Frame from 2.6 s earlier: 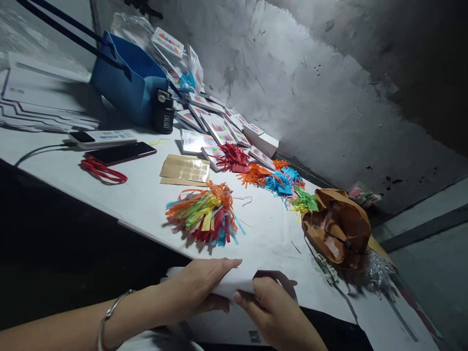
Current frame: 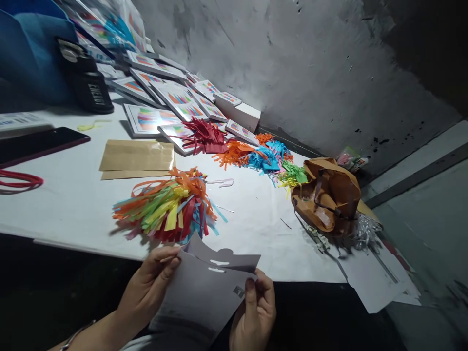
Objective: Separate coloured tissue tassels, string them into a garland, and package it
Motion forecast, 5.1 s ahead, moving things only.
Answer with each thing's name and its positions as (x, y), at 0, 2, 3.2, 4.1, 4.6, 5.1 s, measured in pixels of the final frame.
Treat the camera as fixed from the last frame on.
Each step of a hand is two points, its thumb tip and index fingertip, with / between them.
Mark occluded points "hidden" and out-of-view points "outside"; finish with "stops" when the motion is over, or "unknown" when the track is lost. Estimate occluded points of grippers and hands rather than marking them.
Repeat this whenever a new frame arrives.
white printed garland box: (201, 297) (200, 298) (200, 293) (190, 296) (187, 298) (183, 290)
left hand: (178, 260)/(176, 255) (179, 253)/(183, 257) (188, 254)/(196, 263) (182, 248)/(198, 255) (200, 254)/(207, 251) (209, 240)/(219, 223)
right hand: (250, 283)/(253, 278) (253, 272)/(257, 272) (249, 265)/(250, 259) (239, 261)/(235, 263) (228, 260)/(225, 242) (231, 248)/(224, 232)

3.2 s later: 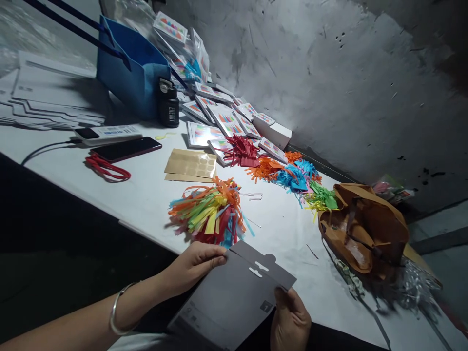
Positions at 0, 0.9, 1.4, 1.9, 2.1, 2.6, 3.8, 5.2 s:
white printed garland box: (230, 302) (227, 302) (224, 303) (220, 295) (221, 296) (217, 293) (214, 298) (220, 300)
left hand: (226, 259)/(231, 270) (227, 253)/(237, 264) (237, 262)/(243, 261) (246, 251)/(255, 235) (251, 246)/(260, 231) (258, 247)/(267, 229) (259, 253)/(270, 236) (254, 257)/(267, 243)
right hand: (276, 286)/(276, 280) (269, 280)/(266, 281) (260, 276)/(259, 256) (262, 263)/(258, 245) (268, 260)/(261, 247) (269, 264)/(264, 248) (271, 263)/(264, 258) (270, 269)/(267, 266)

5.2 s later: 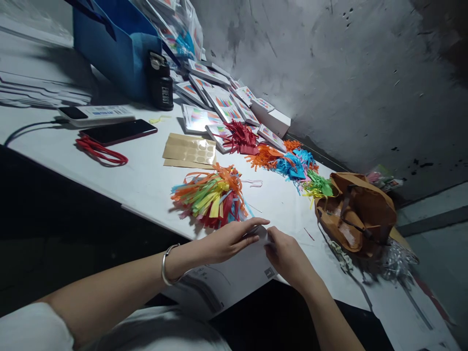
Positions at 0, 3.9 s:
left hand: (258, 237)/(269, 225) (187, 224)/(192, 215)
right hand: (271, 249)/(269, 246) (276, 267)/(276, 281)

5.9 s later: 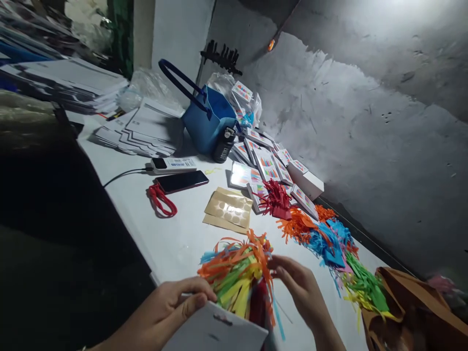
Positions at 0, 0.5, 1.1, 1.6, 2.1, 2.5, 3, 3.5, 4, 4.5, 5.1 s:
white printed garland box: (216, 333) outside outside outside outside outside outside outside outside outside outside
brown sticker sheet: (230, 207) (224, 209) (293, 326) outside outside outside outside outside outside (337, 339) (229, 209)
small clear sticker: hidden hidden hidden hidden hidden hidden hidden hidden outside (453, 335) hidden
right hand: (277, 267)/(268, 259) (241, 194)/(243, 195) (343, 316)/(338, 292) outside outside outside outside outside outside (403, 350)/(429, 324) (269, 199)/(272, 199)

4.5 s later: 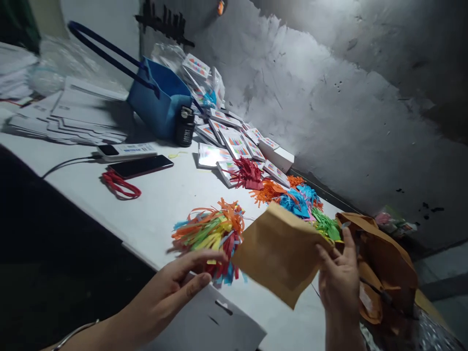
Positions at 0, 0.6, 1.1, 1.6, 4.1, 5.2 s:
white printed garland box: (216, 324) (198, 278) (213, 315) (220, 331) (291, 273) (296, 269)
multicoloured tassel bundle: (211, 237) (211, 237) (211, 237) (211, 237) (221, 240) outside
brown sticker sheet: (282, 252) (195, 186) stops
small clear sticker: (346, 225) hidden hidden (250, 293) hidden hidden
left hand: (209, 273)/(222, 255) (180, 261)/(182, 282) (232, 259)/(230, 272) (247, 274)/(244, 286) (223, 233)/(227, 219) (304, 318)/(316, 309)
right hand: (314, 240)/(340, 227) (230, 170)/(235, 170) (252, 293)/(255, 301) (255, 296)/(254, 304) (210, 232)/(231, 220) outside

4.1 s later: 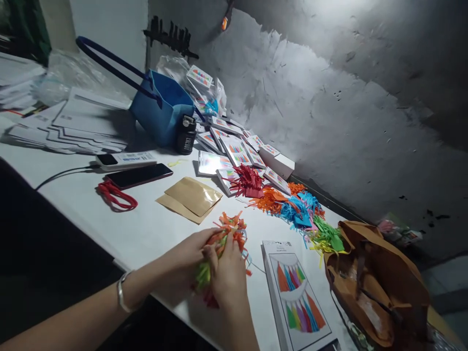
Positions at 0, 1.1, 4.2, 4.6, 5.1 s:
white printed garland box: (296, 295) (301, 288) outside outside outside
multicoloured tassel bundle: (221, 255) outside hidden hidden hidden
left hand: (223, 249)/(227, 233) (311, 347)/(324, 336) outside/(183, 309) (168, 341)/(182, 307) (181, 311)/(196, 291)
right hand: (209, 248)/(232, 234) outside outside outside outside/(260, 331)

